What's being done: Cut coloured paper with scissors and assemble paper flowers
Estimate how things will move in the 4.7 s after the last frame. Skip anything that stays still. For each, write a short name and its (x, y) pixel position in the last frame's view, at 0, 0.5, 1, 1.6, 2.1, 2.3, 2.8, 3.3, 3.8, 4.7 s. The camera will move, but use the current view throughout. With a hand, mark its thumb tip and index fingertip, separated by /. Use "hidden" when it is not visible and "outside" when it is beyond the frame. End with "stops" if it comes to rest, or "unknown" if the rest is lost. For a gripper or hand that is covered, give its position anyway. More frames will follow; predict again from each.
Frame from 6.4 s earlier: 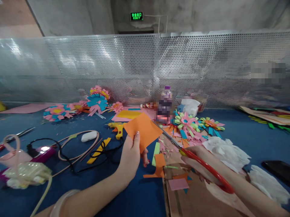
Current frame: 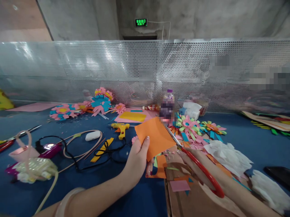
folded orange paper: (155, 137) (130, 118) (127, 117) (129, 120) (169, 155) (165, 163) (162, 167) stops
large scissors with red and yellow handles: (187, 153) (195, 155) (193, 164) stops
bunch of thin orange paper strips: hidden (150, 139) (150, 139) (151, 142) (146, 132) (145, 128) (167, 137) hidden hidden (167, 146)
left hand: (151, 137)/(150, 145) (131, 123)/(128, 126) (126, 124)/(123, 125) (129, 126)/(126, 128) (159, 149)/(161, 152) (161, 157)/(164, 159) (154, 134)/(157, 146) (163, 159)/(161, 164) (164, 174)/(161, 178) (160, 146)/(159, 145)
right hand: (180, 151)/(183, 161) (191, 149)/(196, 156) (184, 146)/(187, 149) (163, 149)/(165, 150) unknown

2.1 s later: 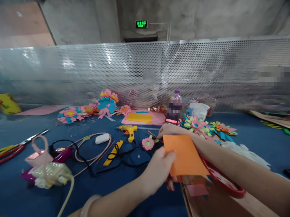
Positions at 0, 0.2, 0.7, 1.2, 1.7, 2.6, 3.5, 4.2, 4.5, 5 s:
folded orange paper: (185, 157) (180, 165) (177, 170) stops
bunch of thin orange paper strips: (160, 133) (158, 130) (198, 140) hidden hidden (195, 149) (196, 151) (183, 145) (174, 138) (161, 144)
left hand: (175, 152)/(176, 154) (177, 160)/(179, 161) (170, 136)/(173, 148) (182, 162)/(179, 166) (185, 177)/(181, 181) (176, 148)/(173, 147) (179, 147)/(173, 146) (173, 143)/(167, 140) (172, 145)/(168, 139) (149, 136)/(149, 140)

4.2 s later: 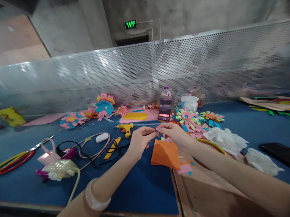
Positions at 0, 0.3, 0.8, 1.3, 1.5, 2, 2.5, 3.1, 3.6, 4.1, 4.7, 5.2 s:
bunch of thin orange paper strips: (158, 131) (156, 127) (147, 133) (139, 147) (142, 148) (149, 147) (155, 146) (162, 144) (163, 144) (158, 129) (159, 130) (159, 131)
left hand: (158, 133)/(155, 132) (158, 134)/(156, 131) (138, 129)/(140, 133) (101, 155)/(101, 155) (101, 154)/(101, 157) (104, 147)/(104, 150) (149, 145)/(150, 147) (164, 150)/(161, 148) (163, 147)/(163, 148) (162, 134)/(163, 136) (162, 133)/(164, 136) (162, 134)/(162, 140)
right hand: (158, 128)/(156, 131) (157, 123)/(155, 124) (147, 127)/(145, 126) (140, 136)/(138, 137) (141, 139)/(141, 139) (150, 139)/(147, 139) (164, 143)/(163, 146) (169, 148)/(171, 150) (166, 142)/(168, 143) (164, 129)/(159, 127) (160, 128)/(161, 132) (159, 129)/(160, 132)

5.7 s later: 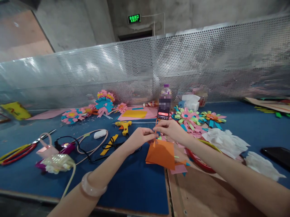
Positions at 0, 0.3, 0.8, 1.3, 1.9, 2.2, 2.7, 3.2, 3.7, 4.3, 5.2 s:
bunch of thin orange paper strips: (155, 131) (156, 130) (156, 131) (156, 131) (144, 124) (133, 114) (136, 117) (141, 124) (146, 127) (147, 129) (148, 129)
single thin orange paper strip: (151, 131) (151, 131) (151, 131) (151, 131) (151, 131) (151, 131) (151, 131) (157, 125) (149, 125) stops
left hand: (158, 135)/(156, 141) (159, 135)/(158, 141) (159, 137)/(159, 141) (160, 139)/(160, 140) (146, 123)/(147, 123) (136, 116)/(137, 117) (138, 118)/(141, 119) (144, 123)/(144, 123) (150, 128)/(149, 129) stops
right hand: (154, 129)/(154, 131) (155, 128)/(155, 132) (155, 129)/(156, 131) (155, 129)/(156, 132) (155, 123)/(153, 126) (150, 131)/(150, 132) (155, 134)/(163, 129) (156, 126)/(161, 127) (148, 128)/(150, 131) (149, 128)/(151, 132) (150, 128)/(152, 132)

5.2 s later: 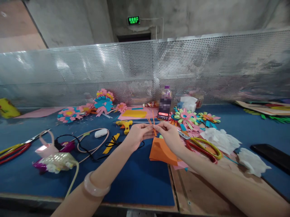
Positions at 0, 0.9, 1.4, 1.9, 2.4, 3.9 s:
bunch of thin orange paper strips: (153, 127) (154, 127) (157, 128) (160, 129) (157, 128) (152, 124)
single thin orange paper strip: (154, 125) (155, 126) (158, 126) (161, 128) (158, 127) (153, 124)
left hand: (154, 126)/(155, 128) (157, 128)/(157, 129) (160, 131)/(160, 132) (162, 135)/(161, 135) (161, 131)/(161, 132) (155, 125)/(156, 124)
right hand: (155, 126)/(156, 130) (157, 127)/(159, 130) (158, 127)/(156, 131) (159, 129)/(156, 129) (160, 124)/(158, 128) (153, 137)/(154, 143)

